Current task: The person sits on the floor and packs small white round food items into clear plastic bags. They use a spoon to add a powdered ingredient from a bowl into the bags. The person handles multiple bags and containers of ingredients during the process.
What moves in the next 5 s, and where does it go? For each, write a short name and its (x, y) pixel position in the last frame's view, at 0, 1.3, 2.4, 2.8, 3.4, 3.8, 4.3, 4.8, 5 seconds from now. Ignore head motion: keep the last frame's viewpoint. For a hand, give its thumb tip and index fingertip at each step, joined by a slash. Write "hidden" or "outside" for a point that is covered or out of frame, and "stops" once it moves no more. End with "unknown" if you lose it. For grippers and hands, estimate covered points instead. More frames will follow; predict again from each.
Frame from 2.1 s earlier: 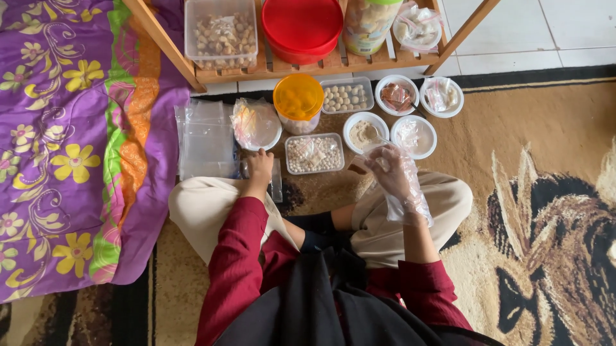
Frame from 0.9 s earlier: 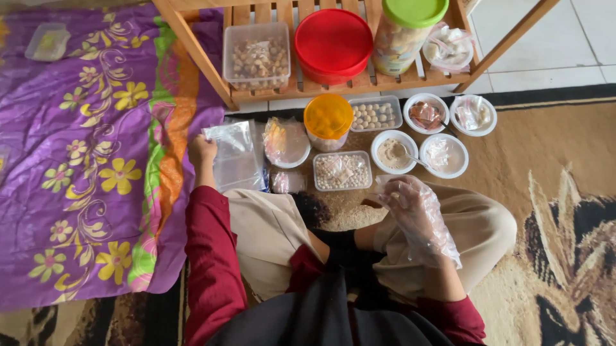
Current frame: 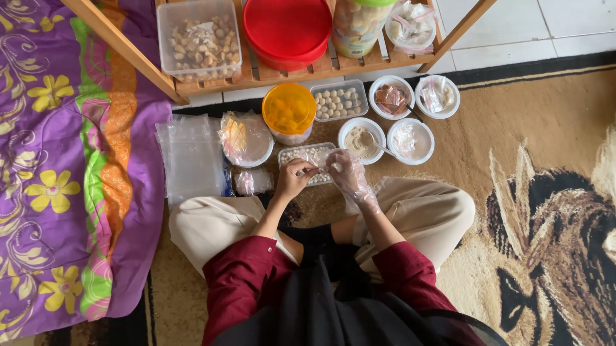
small sachet of red-brown powder: (317, 172) (318, 176) (321, 166) (318, 163) (323, 189) (308, 176) (320, 144) (329, 133) (335, 127)
left hand: (321, 170)/(318, 170) (321, 174)/(319, 170) (320, 177)/(316, 167) (316, 170)/(317, 168) (320, 178)/(318, 178) (307, 166)/(305, 165) (306, 141)/(315, 139) (320, 126)/(326, 126) (329, 126)/(330, 125)
right hand: (325, 167)/(327, 165) (317, 174)/(319, 158) (324, 162)/(328, 163) (320, 169)/(330, 170) (334, 199)/(345, 198) (325, 178)/(330, 181) (315, 148)/(322, 146) (324, 124)/(332, 124) (330, 119)/(335, 120)

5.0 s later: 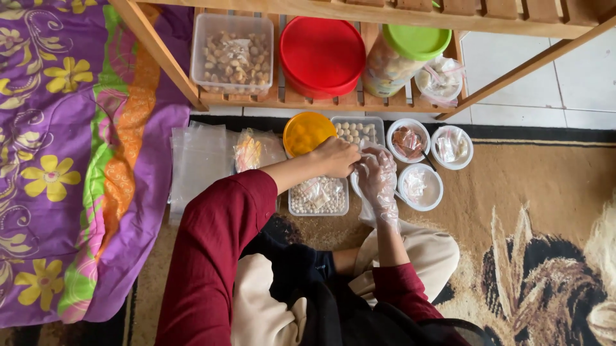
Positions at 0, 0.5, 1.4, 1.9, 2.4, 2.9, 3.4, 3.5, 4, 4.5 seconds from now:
small sachet of red-brown powder: (354, 165) (330, 182) (312, 192) stops
small clear zip bag: hidden hidden (239, 151) (238, 153) (240, 166) (239, 159) (249, 162) (254, 159) (302, 164) (314, 174)
left hand: (349, 164)/(349, 162) (326, 177)/(322, 179) (237, 167)/(243, 163) (230, 163)/(234, 158) (243, 183)/(244, 170) (241, 177)/(230, 159) (250, 168)/(247, 156) (256, 167)/(253, 151) (300, 156)/(306, 153) (309, 180)/(312, 173)
right hand: (355, 161)/(359, 163) (344, 182)/(346, 185) (326, 190)/(325, 178) (302, 183)/(297, 180) (240, 170)/(237, 147) (246, 160)/(246, 157) (264, 152)/(260, 150) (271, 152)/(268, 153) (319, 156)/(315, 157) (309, 175)/(316, 160)

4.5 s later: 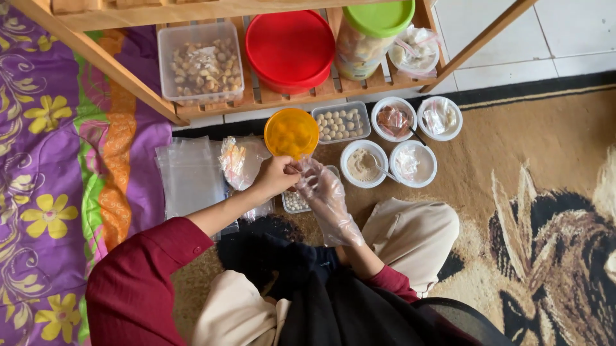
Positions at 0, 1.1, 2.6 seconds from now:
small clear zip bag: (303, 171) (315, 179) (233, 197)
left hand: (300, 177)/(303, 170) (317, 200)/(322, 161) (252, 169)/(258, 176)
right hand: (296, 173)/(302, 157) (309, 179)/(306, 172) (280, 208)/(277, 202)

